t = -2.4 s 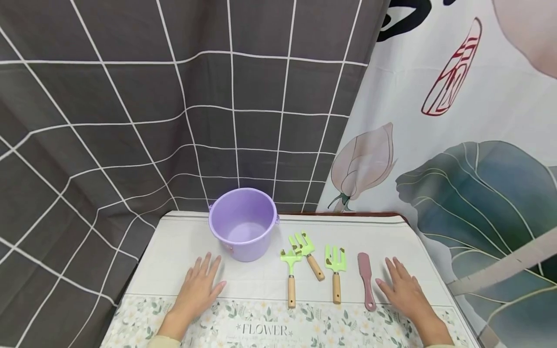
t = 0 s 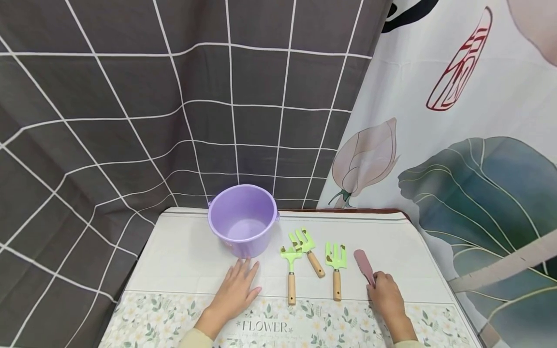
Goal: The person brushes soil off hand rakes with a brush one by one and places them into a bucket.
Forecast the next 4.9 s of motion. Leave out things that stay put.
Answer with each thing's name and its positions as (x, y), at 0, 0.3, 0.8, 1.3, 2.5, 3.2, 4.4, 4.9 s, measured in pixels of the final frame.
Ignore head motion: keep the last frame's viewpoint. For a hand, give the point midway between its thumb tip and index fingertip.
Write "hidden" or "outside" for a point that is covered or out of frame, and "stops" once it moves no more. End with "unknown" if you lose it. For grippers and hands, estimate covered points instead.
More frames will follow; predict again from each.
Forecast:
pink brush: (368, 273) (368, 272) (367, 271) (367, 268) (363, 266) (363, 268) (362, 266) (360, 264)
left hand: (262, 276) (263, 276) (266, 275) (275, 275) (289, 267) (294, 277) (291, 279) (291, 274)
right hand: (378, 283) (379, 282) (380, 281) (378, 278) (376, 274) (376, 277) (373, 275) (371, 273)

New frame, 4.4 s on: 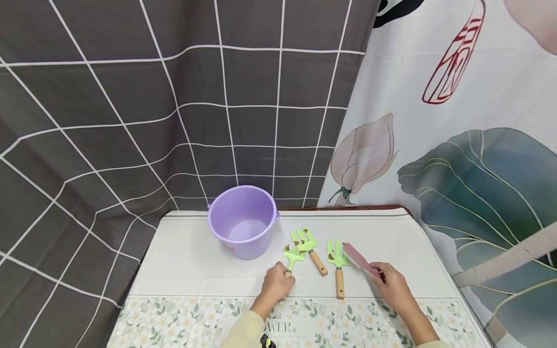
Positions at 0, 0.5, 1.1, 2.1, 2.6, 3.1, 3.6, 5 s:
pink brush: (364, 264) (362, 261) (358, 260) (354, 262) (348, 258) (346, 251) (338, 243) (331, 236)
green hand rake with wooden handle: (289, 271) (289, 268) (288, 267) (290, 267) (295, 262) (298, 257) (298, 252) (300, 241)
left hand: (293, 279) (293, 274) (293, 272) (295, 271) (301, 267) (303, 260) (304, 255) (307, 244)
right hand: (375, 272) (374, 270) (370, 268) (365, 269) (359, 265) (357, 257) (348, 250) (342, 241)

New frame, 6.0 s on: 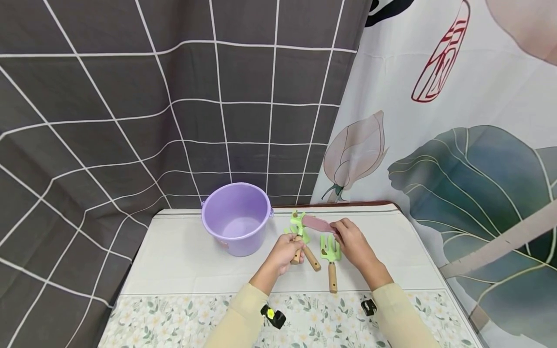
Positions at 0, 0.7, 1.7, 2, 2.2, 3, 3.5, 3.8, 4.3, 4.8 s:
left hand: (305, 240) (305, 241) (303, 244) (303, 245) (304, 246) (306, 251) stops
right hand: (336, 231) (337, 230) (335, 236) (334, 236) (335, 234) (341, 233) (336, 240) (333, 241) (335, 237) (337, 234)

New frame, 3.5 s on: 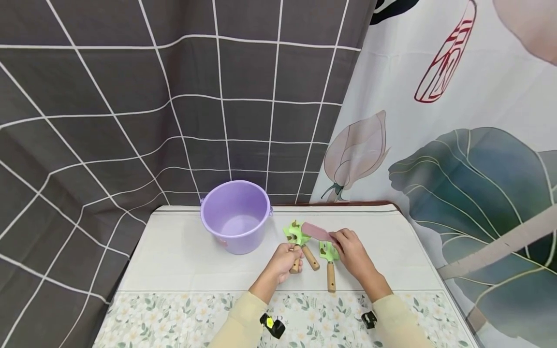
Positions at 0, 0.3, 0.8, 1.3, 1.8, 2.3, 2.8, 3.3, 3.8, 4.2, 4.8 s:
pink brush: (325, 236) (323, 237) (323, 233) (325, 228) (323, 233) (322, 232) (327, 226) (321, 230) (314, 237) stops
right hand: (335, 239) (332, 241) (334, 236) (336, 233) (334, 236) (333, 236) (337, 231) (333, 235) (323, 239) stops

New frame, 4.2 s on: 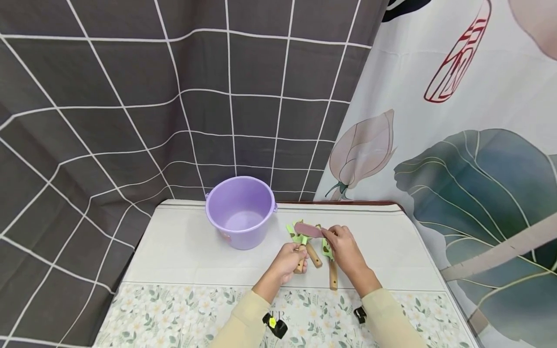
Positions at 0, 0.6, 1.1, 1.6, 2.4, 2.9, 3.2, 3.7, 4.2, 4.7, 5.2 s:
pink brush: (318, 233) (319, 233) (321, 233) (325, 227) (319, 237) (319, 233) (321, 232) (325, 227) (322, 230) (327, 224) (331, 233)
right hand: (328, 235) (330, 236) (331, 236) (336, 232) (330, 239) (330, 236) (331, 235) (336, 231) (333, 235) (337, 228) (341, 238)

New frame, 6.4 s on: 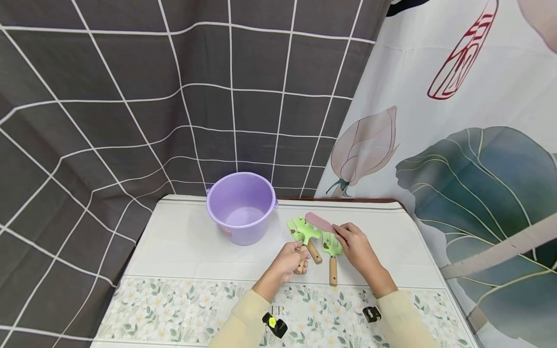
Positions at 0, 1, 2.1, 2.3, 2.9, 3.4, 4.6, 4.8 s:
pink brush: (328, 226) (329, 222) (337, 224) (337, 223) (333, 234) (328, 239) (329, 225) (330, 224)
right hand: (338, 231) (339, 227) (348, 229) (348, 228) (344, 239) (339, 244) (341, 231) (342, 230)

